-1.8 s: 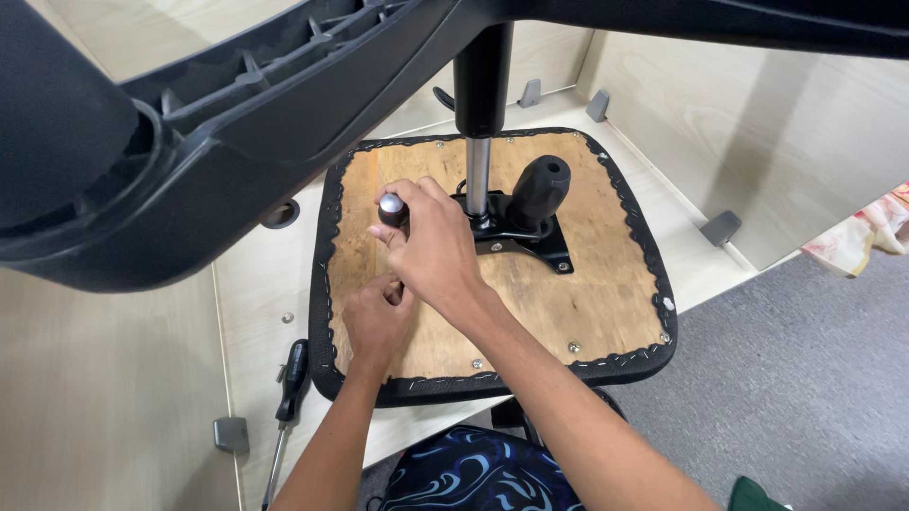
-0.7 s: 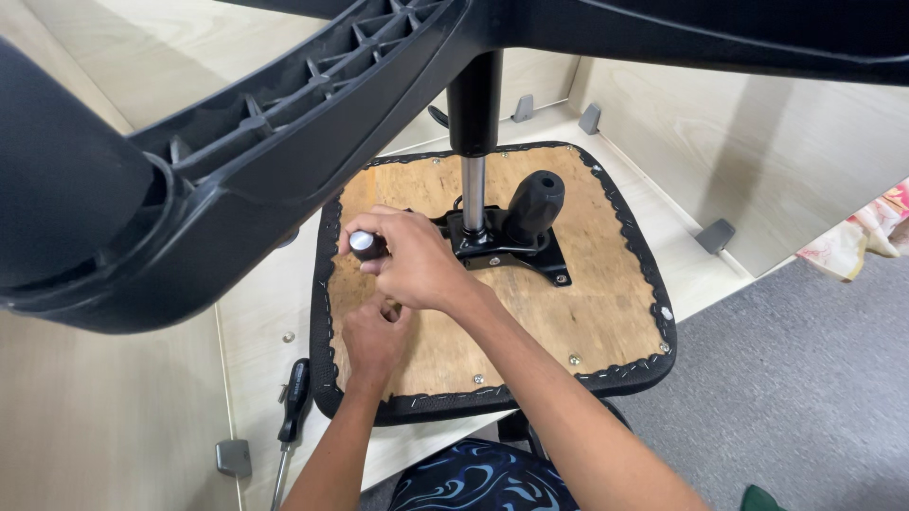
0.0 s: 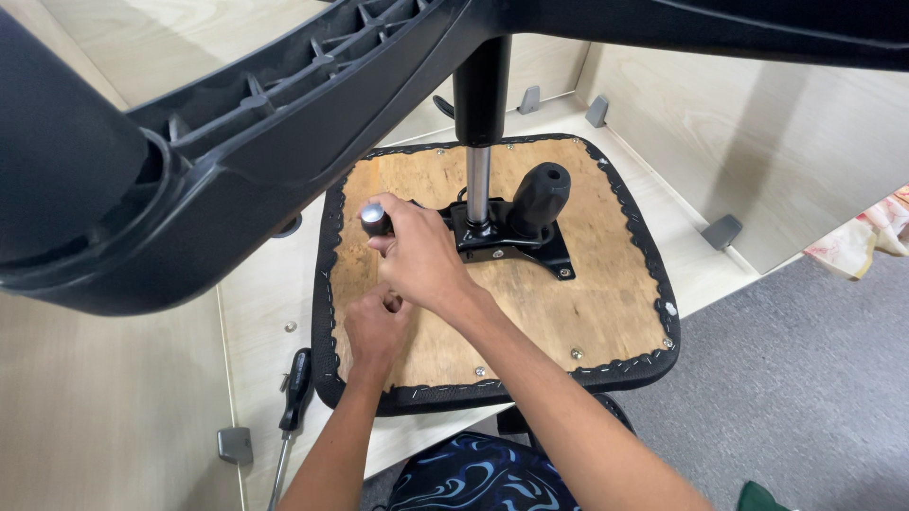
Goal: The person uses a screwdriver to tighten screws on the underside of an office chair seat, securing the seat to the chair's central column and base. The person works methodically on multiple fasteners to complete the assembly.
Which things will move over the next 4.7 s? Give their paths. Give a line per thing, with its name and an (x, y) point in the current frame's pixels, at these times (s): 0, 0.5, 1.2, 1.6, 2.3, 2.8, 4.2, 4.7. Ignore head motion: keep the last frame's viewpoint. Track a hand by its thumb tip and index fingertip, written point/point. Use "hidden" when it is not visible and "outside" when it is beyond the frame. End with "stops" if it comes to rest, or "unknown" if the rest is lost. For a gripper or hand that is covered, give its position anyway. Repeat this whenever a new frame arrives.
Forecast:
black-handled screwdriver with silver end cap: (376, 226) (383, 224) (384, 228) (394, 221) (385, 222) (376, 225) (386, 228) (397, 234)
right hand: (387, 245)/(368, 218) (358, 235)/(383, 211) (357, 245)/(390, 208) (395, 241)/(383, 208) (392, 242)/(374, 217) (362, 242)/(372, 215) (377, 249)/(382, 228) (382, 254)/(392, 229)

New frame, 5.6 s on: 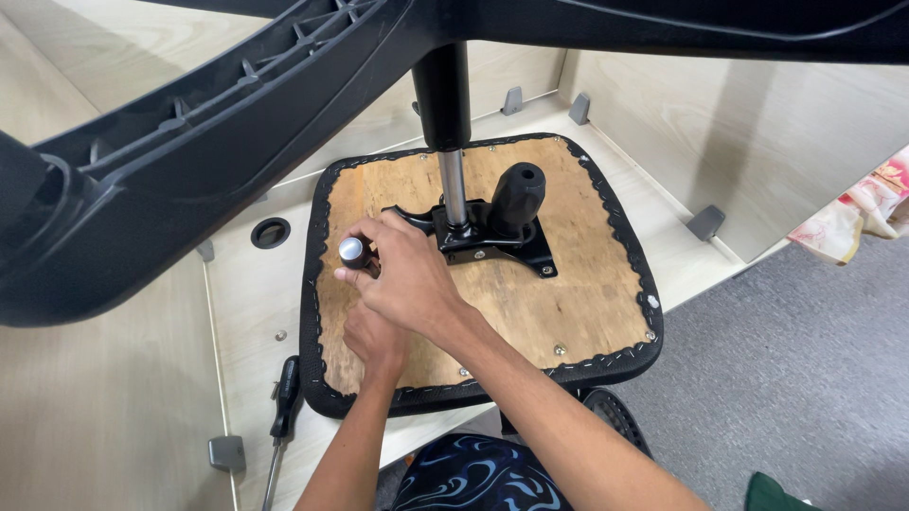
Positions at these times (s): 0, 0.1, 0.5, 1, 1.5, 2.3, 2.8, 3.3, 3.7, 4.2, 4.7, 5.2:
black-handled screwdriver with silver end cap: (358, 257) (356, 259) (370, 246) (375, 239) (378, 239) (362, 243) (358, 244) (359, 238) (356, 240) (353, 231) (346, 243) (356, 232)
left hand: (400, 291)/(392, 308) (400, 290)/(392, 312) (402, 302)/(383, 282) (397, 298)/(383, 289) (399, 300)/(381, 276) (408, 301)/(381, 280) (400, 297)/(377, 290) (397, 300)/(378, 298) (400, 303)/(383, 294) (399, 303)/(379, 291) (394, 296)/(373, 284) (397, 297)/(380, 289)
right hand: (338, 278)/(350, 249) (337, 280)/(346, 252) (354, 267)/(362, 233) (387, 265)/(366, 241) (350, 251)/(373, 228) (342, 254)/(354, 232) (353, 259)/(344, 236) (360, 259)/(340, 223) (338, 250)/(350, 227) (356, 249)/(327, 209) (320, 255)/(326, 231) (351, 249)/(333, 223)

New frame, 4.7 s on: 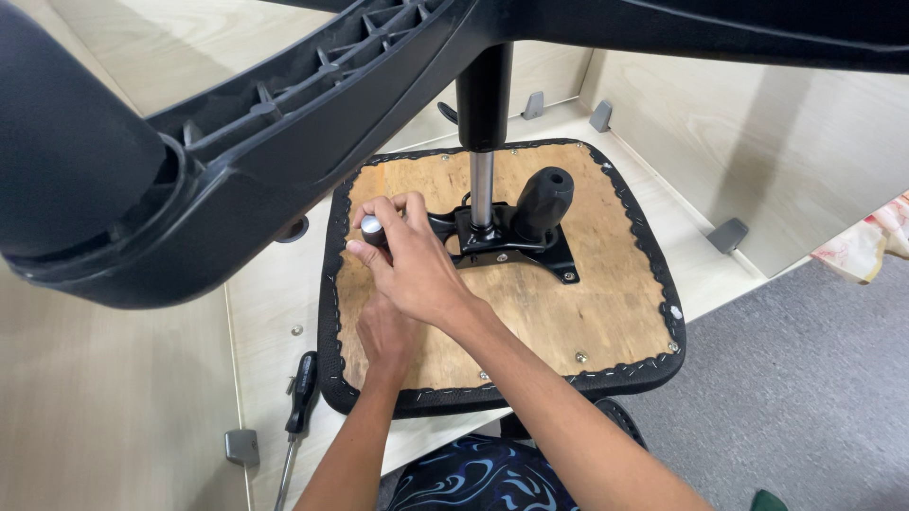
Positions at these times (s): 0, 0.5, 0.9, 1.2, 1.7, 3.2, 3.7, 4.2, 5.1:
black-handled screwdriver with silver end cap: (375, 236) (386, 225) (382, 233) (375, 238) (385, 230) (372, 243) (384, 226) (389, 220) (364, 227)
left hand: (417, 290)/(396, 278) (420, 291)/(404, 283) (427, 297)/(403, 288) (420, 297)/(400, 286) (422, 293)/(405, 287) (418, 292)/(402, 290) (419, 296)/(409, 296) (421, 293)/(408, 292) (419, 296)/(403, 287)
right hand: (355, 246)/(361, 223) (384, 242)/(368, 215) (365, 247)/(372, 225) (394, 270)/(361, 238) (361, 240)/(379, 218) (349, 264)/(356, 237) (375, 239)/(370, 213) (364, 231)/(374, 202) (354, 248)/(350, 217)

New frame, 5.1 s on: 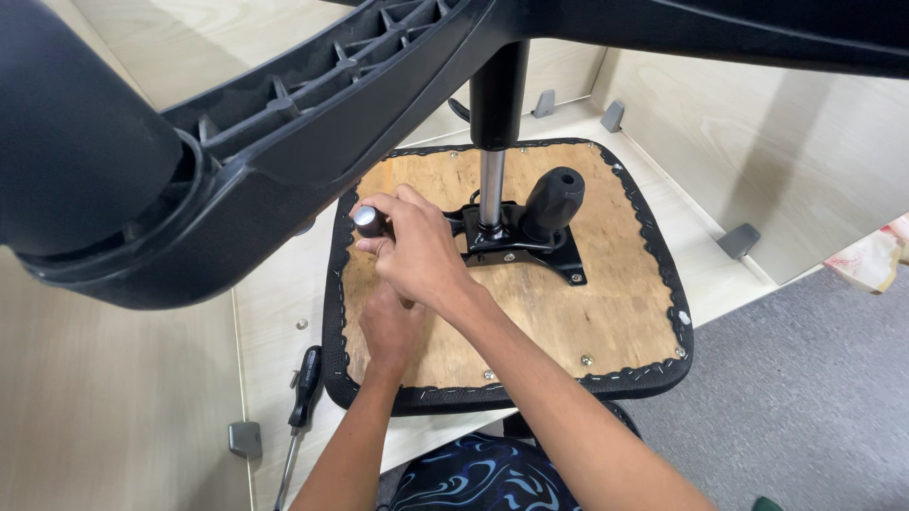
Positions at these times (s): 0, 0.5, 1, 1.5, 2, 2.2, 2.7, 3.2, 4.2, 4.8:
black-handled screwdriver with silver end cap: (372, 226) (388, 226) (389, 233) (386, 231) (389, 230) (401, 224) (402, 230) (392, 233) (382, 239) (385, 265)
right hand: (363, 246)/(359, 215) (391, 241)/(373, 216) (401, 256)/(366, 220) (376, 250)/(370, 219) (398, 254)/(367, 221) (397, 239)/(383, 210) (391, 240)/(377, 228) (397, 253)/(372, 230) (356, 261)/(371, 235) (397, 284)/(379, 279)

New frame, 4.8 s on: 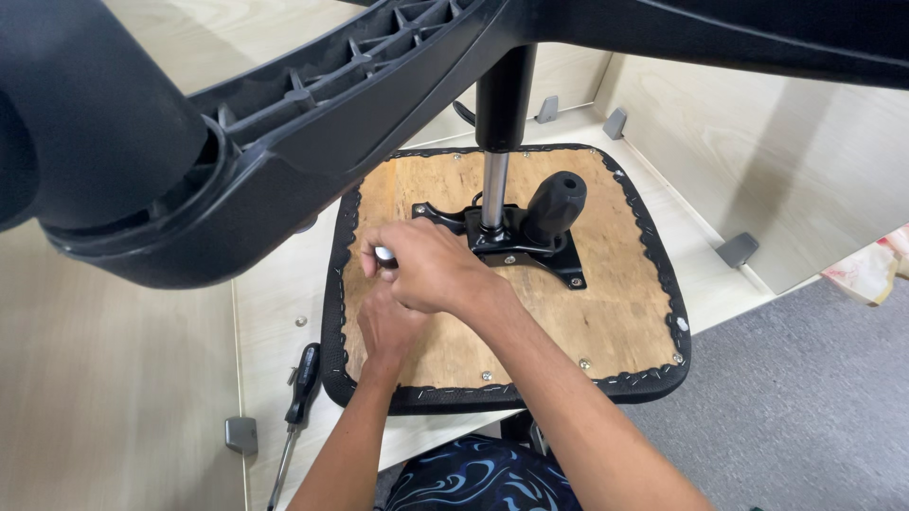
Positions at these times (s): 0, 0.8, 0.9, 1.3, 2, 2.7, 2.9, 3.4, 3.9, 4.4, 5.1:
black-handled screwdriver with silver end cap: (388, 261) (401, 249) (399, 239) (413, 249) (403, 245) (411, 234) (391, 231) (397, 222) (396, 221) (378, 224) (392, 223)
right hand: (400, 280)/(382, 275) (388, 262)/(391, 244) (382, 245)/(405, 226) (410, 276)/(405, 259) (388, 266)/(403, 239) (409, 256)/(408, 216) (388, 249)/(395, 209) (384, 233)/(390, 201) (382, 236)/(376, 202) (378, 240)/(359, 201) (401, 240)/(371, 205)

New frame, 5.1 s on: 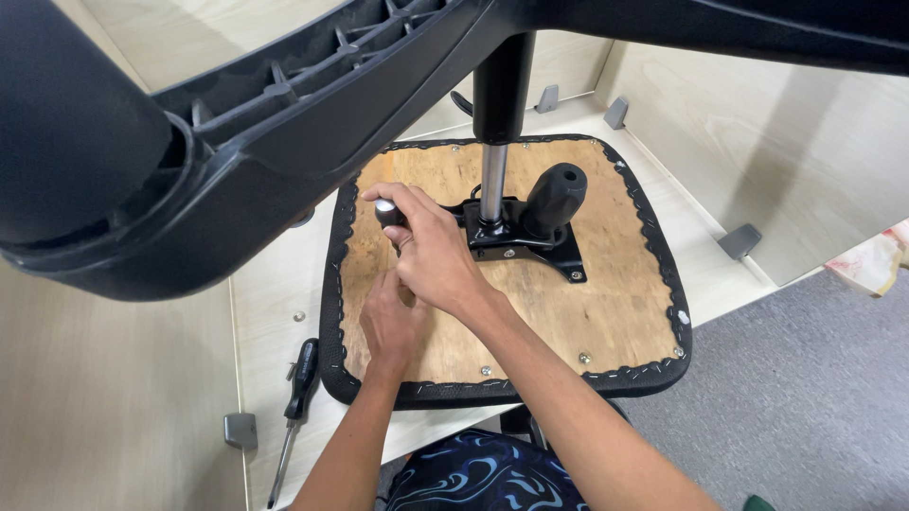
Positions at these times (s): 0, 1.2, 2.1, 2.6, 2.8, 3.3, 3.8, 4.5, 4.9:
black-handled screwdriver with silver end cap: (391, 217) (387, 213) (392, 229) (377, 220) (369, 227) (375, 219) (384, 210) (394, 218) (374, 230)
left hand: (426, 288)/(409, 281) (429, 284)/(414, 280) (434, 285)/(415, 272) (430, 283)/(413, 275) (430, 280)/(398, 259) (423, 282)/(407, 274) (421, 286)/(413, 281) stops
right hand: (400, 235)/(369, 199) (372, 227)/(363, 193) (372, 246)/(361, 206) (390, 238)/(354, 213) (366, 243)/(350, 217) (365, 233)/(360, 202) (389, 222)/(369, 195) (373, 234)/(387, 198) (392, 252)/(351, 226)

